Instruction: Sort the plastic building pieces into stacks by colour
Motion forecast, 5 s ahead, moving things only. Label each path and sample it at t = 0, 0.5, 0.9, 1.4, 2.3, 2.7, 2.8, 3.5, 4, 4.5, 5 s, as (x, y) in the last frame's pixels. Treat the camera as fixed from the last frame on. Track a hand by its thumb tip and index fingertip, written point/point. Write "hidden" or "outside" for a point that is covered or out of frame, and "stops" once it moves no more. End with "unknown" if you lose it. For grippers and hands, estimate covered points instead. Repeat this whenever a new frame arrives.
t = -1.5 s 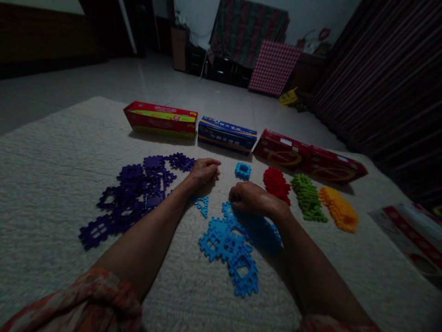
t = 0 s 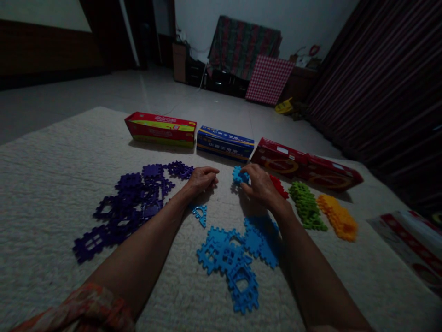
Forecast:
light blue square tile with opening: (253, 225) (253, 225) (253, 225) (253, 225) (237, 211) (241, 207) (249, 197) (247, 212) (248, 200) (243, 173) (242, 175)
light blue solid square tile: (253, 241) (253, 241) (253, 241) (253, 241) (229, 229) (228, 235) stops
light blue solid square tile: (270, 253) (270, 253) (270, 253) (258, 245) (239, 232) (242, 248) stops
right hand: (244, 184)/(239, 175) (247, 182)/(241, 173) (252, 192)/(244, 191) (255, 241)/(252, 222) (236, 219)/(228, 205) (243, 205)/(238, 199) (249, 198)/(243, 195) (247, 223)/(241, 199) (249, 207)/(244, 192) (246, 180)/(241, 168) (237, 212)/(230, 207)

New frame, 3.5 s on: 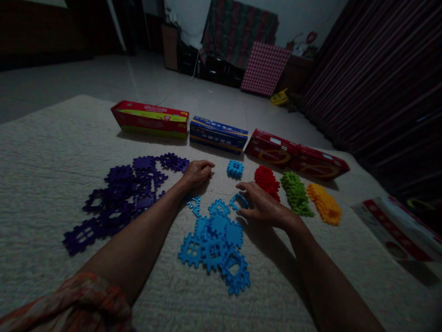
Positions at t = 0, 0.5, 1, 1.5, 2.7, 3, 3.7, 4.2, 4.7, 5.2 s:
light blue square tile with opening: (240, 202) (241, 190) (236, 165) (236, 166) (236, 166) (236, 166) hidden hidden hidden hidden
light blue square window tile: (219, 208) (219, 208) (219, 208) (219, 208) (232, 189) (232, 184) (233, 172) stops
light blue solid square tile: (218, 224) (218, 224) (218, 224) (218, 224) (218, 224) (218, 224) (218, 224) (218, 224) (225, 220) (230, 196)
right hand: (240, 212)/(234, 190) (241, 197)/(237, 183) (239, 171)/(234, 159) (230, 202)/(223, 198) (237, 199)/(230, 190) unknown

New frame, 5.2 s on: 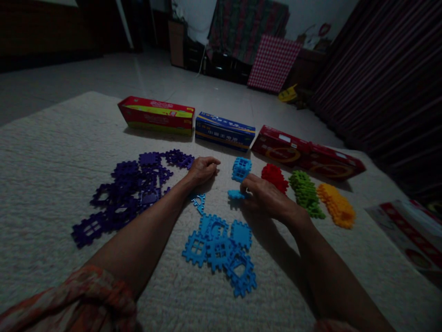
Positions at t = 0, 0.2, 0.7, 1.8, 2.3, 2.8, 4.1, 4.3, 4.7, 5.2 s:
light blue solid square tile: (237, 195) (235, 200) (235, 192) (240, 175) (240, 175) (240, 175) hidden hidden hidden hidden
light blue square arch tile: (218, 229) (218, 229) (218, 229) (218, 229) (218, 224) (229, 196) (239, 176) stops
light blue solid square tile: (206, 224) (206, 224) (206, 224) (206, 224) (206, 224) (206, 224) (206, 224) (206, 224) (207, 225) (217, 193)
right hand: (246, 199)/(242, 196) (246, 209)/(242, 202) (241, 202)/(237, 195) (228, 209)/(226, 212) (222, 220)/(218, 215) (237, 205)/(233, 200) (241, 184)/(236, 170) (236, 190)/(230, 181) (217, 216)/(214, 218) (229, 193)/(229, 194)

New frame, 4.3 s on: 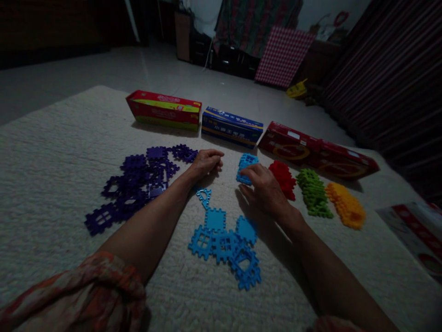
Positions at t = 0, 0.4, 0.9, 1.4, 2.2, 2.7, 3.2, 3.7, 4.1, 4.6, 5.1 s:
light blue solid square tile: (247, 230) (247, 230) (247, 230) (247, 230) (247, 230) (247, 230) (246, 228) (242, 218) (245, 205) (240, 197) (243, 183)
light blue solid square tile: (215, 219) (214, 219) (224, 188) (228, 192) (242, 177) (242, 176) (244, 177) (244, 177) (244, 177) (244, 177) hidden
right hand: (243, 186)/(236, 177) (222, 211)/(220, 214) (235, 189)/(235, 190) (234, 201)/(230, 196) (243, 185)/(241, 167) (242, 185)/(241, 168) (248, 234)/(240, 217) (251, 226)/(238, 219) (252, 212)/(245, 191) (244, 207)/(239, 188) (244, 192)/(243, 176)

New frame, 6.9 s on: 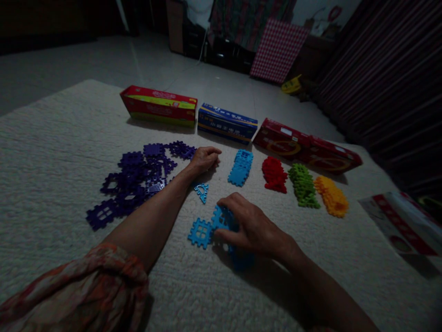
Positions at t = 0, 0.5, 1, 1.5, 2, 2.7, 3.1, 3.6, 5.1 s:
light blue square window tile: (223, 220) (234, 200) (233, 197) (238, 180) stops
light blue square window tile: (201, 232) (201, 232) (201, 232) (201, 232) (201, 232) (201, 232) (202, 235) hidden (194, 217)
light blue square frame tile: (240, 255) (240, 255) (240, 255) (240, 255) (240, 255) (240, 255) (240, 255) (236, 242) (247, 195)
light blue triangle tile: hidden (228, 231) (228, 231) (228, 231) (228, 231) (228, 231) (228, 231) (224, 223) (220, 209)
left hand: (217, 157)/(222, 153) (217, 157)/(222, 153) (217, 157)/(222, 153) (217, 157)/(222, 153) (217, 157)/(223, 154) (213, 165)/(223, 162) (210, 210)/(218, 205) (216, 223)/(221, 218) (214, 161)/(220, 158)
right hand: (220, 230)/(217, 210) (241, 210)/(229, 194) (240, 205)/(229, 192) (242, 187)/(237, 172) (245, 189)/(240, 176) (254, 198)/(246, 192) (241, 225)/(240, 214) (234, 251)/(231, 228) (248, 190)/(250, 203)

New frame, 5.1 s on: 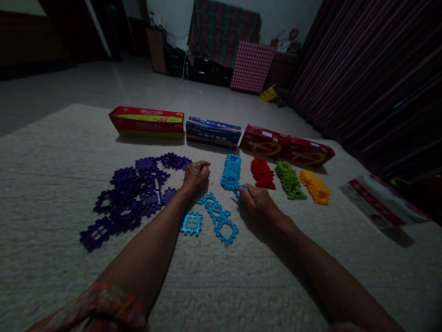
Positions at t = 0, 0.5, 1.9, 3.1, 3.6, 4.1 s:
light blue square frame tile: (239, 195) (245, 201) (228, 184) (229, 185) (229, 185) hidden
light blue square frame tile: (226, 231) (226, 231) (226, 231) (232, 219) (236, 215) (230, 186)
right hand: (240, 190)/(243, 202) (245, 199)/(248, 195) (233, 198)/(225, 191) (238, 215)/(239, 223) (247, 224)/(236, 217) (237, 196)/(230, 183)

